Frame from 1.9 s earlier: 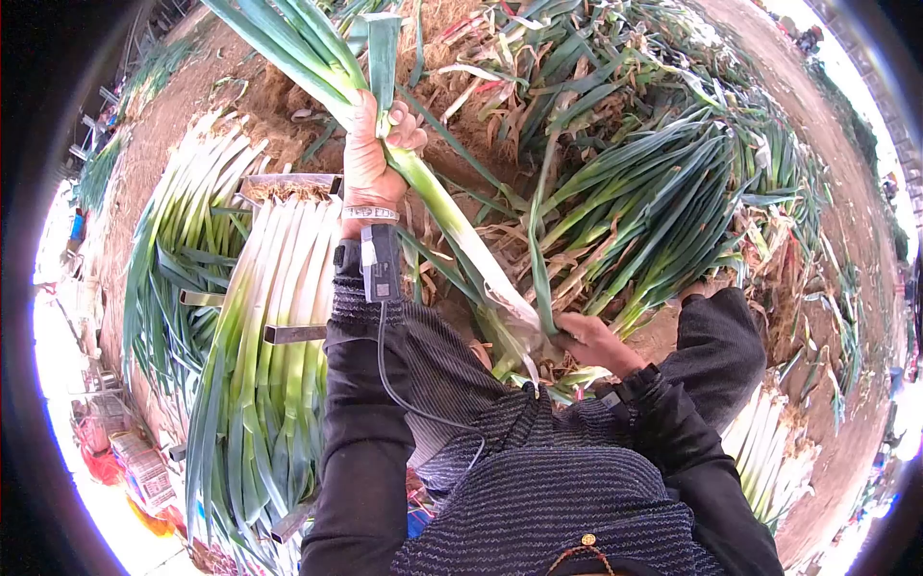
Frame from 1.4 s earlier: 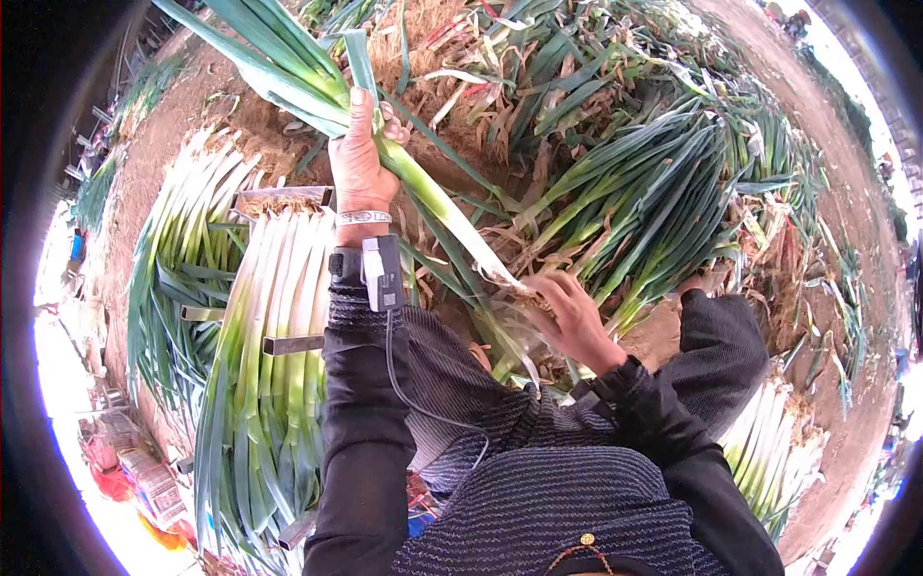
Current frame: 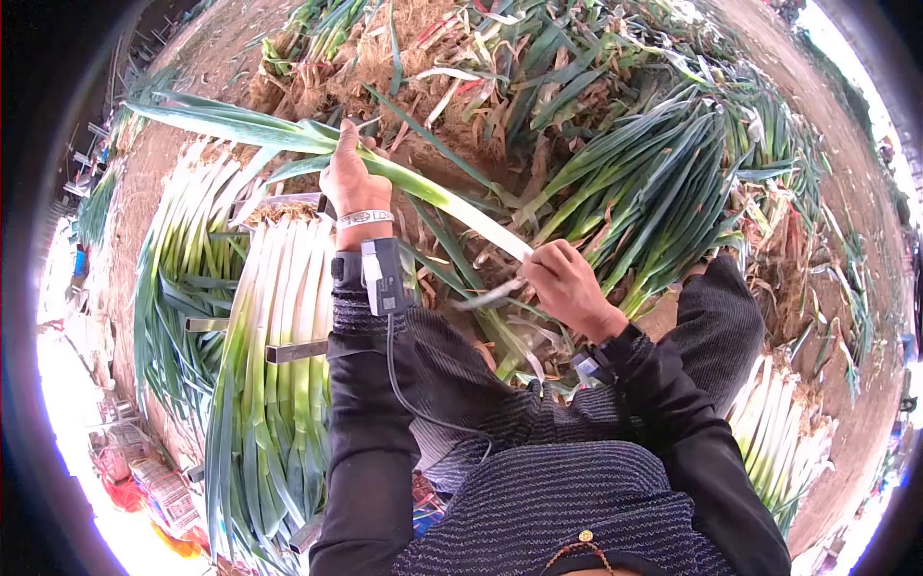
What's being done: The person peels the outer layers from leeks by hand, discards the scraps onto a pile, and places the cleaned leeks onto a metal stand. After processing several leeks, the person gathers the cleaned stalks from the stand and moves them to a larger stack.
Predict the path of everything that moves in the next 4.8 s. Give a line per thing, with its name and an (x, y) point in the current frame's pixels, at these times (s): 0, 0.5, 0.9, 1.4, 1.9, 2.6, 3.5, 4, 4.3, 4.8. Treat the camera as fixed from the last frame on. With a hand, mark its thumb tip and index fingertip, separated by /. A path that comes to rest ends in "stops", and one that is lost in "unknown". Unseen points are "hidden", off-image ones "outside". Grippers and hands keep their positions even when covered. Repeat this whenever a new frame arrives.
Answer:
leek: (387, 170) (403, 178) (383, 164) (426, 148) (468, 167) (475, 185) (500, 193) (494, 203) (495, 204) (507, 209)
short green leek leaf: hidden hidden hidden hidden (490, 94) (553, 135) hidden hidden hidden hidden
green leek leaf with sheath: hidden hidden hidden hidden hidden hidden hidden (509, 123) (512, 133) (536, 202)
left hand: (349, 119)/(347, 130) (335, 133)/(331, 137) (335, 120)/(331, 123) (386, 107)/(419, 101) (462, 123)/(487, 114) (498, 157)/(500, 157) (477, 144)/(490, 137) (496, 159)/(495, 147) (499, 163)/(500, 149) (512, 171)/(507, 161)
right hand: (534, 276)/(528, 268) (622, 228)/(615, 219) (602, 232)/(607, 215) (471, 216)/(473, 174) (484, 153)/(477, 133) (549, 187)/(532, 177) (507, 218)/(507, 186) (504, 215)/(509, 203) (509, 221)/(510, 205) (527, 243)/(530, 229)

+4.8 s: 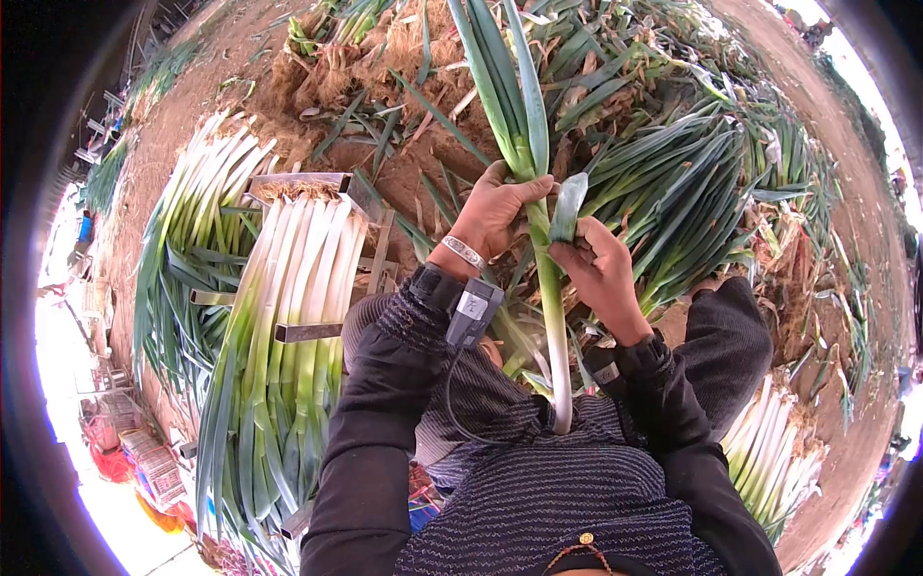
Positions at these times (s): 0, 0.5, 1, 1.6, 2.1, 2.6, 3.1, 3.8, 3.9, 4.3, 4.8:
leek: (537, 213) (509, 214) (482, 210) (510, 175) (512, 164) (492, 175) (444, 177) (431, 188) (426, 187) (431, 176) (414, 155)
green leek leaf with sheath: (568, 209) (616, 238) hidden hidden hidden hidden hidden hidden hidden hidden hidden
pale green leek sheath: hidden hidden hidden hidden (551, 202) (563, 227) (604, 267) (692, 368) (733, 370) hidden hidden
left hand: (546, 175)/(540, 165) (523, 184)/(509, 174) (494, 166)/(466, 163) (508, 164)/(492, 141) (508, 149)/(496, 133) (489, 134)/(472, 126) (408, 109)/(396, 121) (386, 122)/(369, 139) (377, 121)/(356, 139) (367, 99)/(359, 129) (358, 106)/(367, 118)
right hand: (555, 248)/(559, 235) (644, 221)/(624, 192) (511, 297)/(527, 271) (573, 249)/(585, 241) (576, 250)/(589, 242) (574, 258)/(591, 250) (622, 277)/(632, 268) (717, 359)/(708, 349) (742, 358)/(731, 354) (562, 329)/(568, 294) (552, 270)/(559, 252)

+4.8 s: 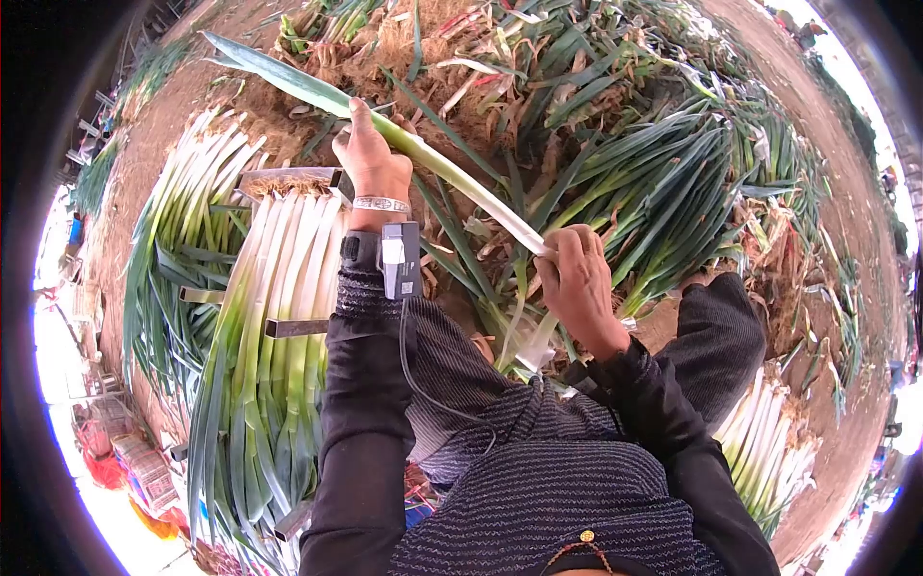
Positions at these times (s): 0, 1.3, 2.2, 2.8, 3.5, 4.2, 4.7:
leek: (408, 145) (416, 161) (411, 157) (415, 152) (441, 128) (460, 146) (447, 155)
left hand: (352, 98)/(361, 111) (368, 105)/(367, 112) (359, 108)/(353, 110) (377, 108)/(375, 112) (410, 103)/(403, 96) (410, 106)/(401, 111) (392, 106)/(384, 121)
right hand: (545, 260)/(552, 242) (566, 261)/(571, 254) (574, 279)/(576, 255) (582, 262)/(589, 254) (608, 254)/(615, 246) (657, 227)/(661, 224) (695, 217)/(689, 212)

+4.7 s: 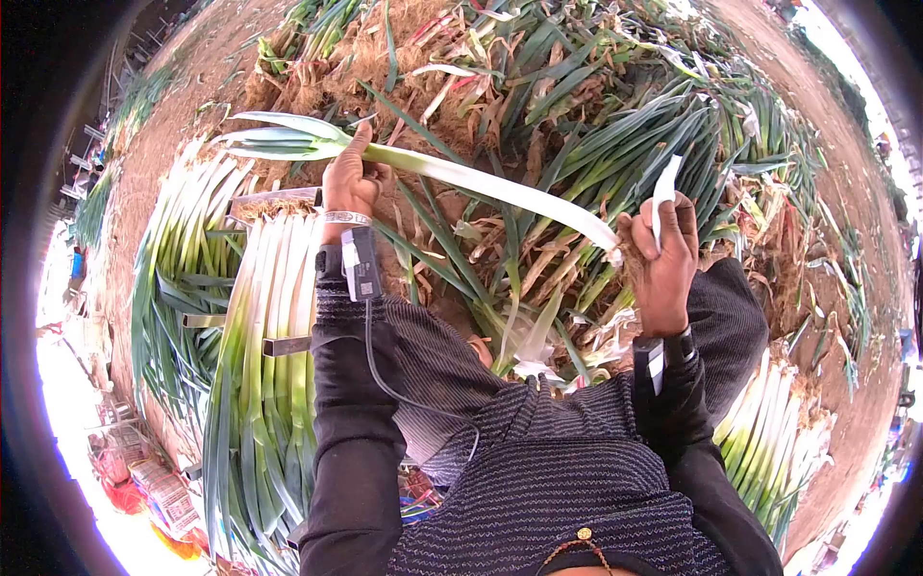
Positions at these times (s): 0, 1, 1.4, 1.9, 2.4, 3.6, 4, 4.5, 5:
leek: (421, 164) (408, 173) (274, 292) (231, 371) hidden hidden hidden hidden hidden
leek: hidden hidden hidden hidden hidden (613, 219) (608, 210) (480, 174) (452, 175)
left hand: (362, 123)/(357, 139) (464, 228)/(465, 206) (236, 286)/(233, 293) (232, 377)/(218, 385) (240, 351)/(223, 350) (428, 151)/(436, 149) (462, 150)/(469, 146) (465, 127)/(476, 117) (430, 119)/(447, 118)
right hand: (671, 203)/(664, 198) (491, 257)/(495, 234) (554, 259)/(554, 247) (580, 292)/(586, 294) (581, 314)/(586, 310) (600, 223)/(593, 222) (574, 231)/(566, 221) (506, 210)/(499, 195) (497, 260)/(503, 245)

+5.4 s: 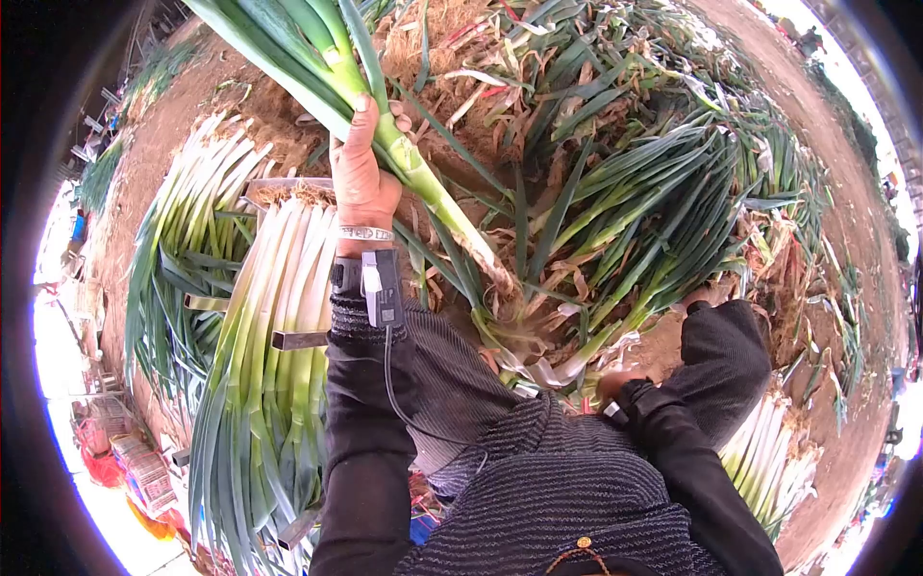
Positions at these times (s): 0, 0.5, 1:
leek: (401, 156) (485, 182) (504, 222)
left hand: (369, 99)/(383, 94) (469, 131)/(476, 134) (498, 149)/(502, 135)
right hand: (593, 390)/(590, 381) (494, 226)/(506, 182) (514, 235)/(516, 209)

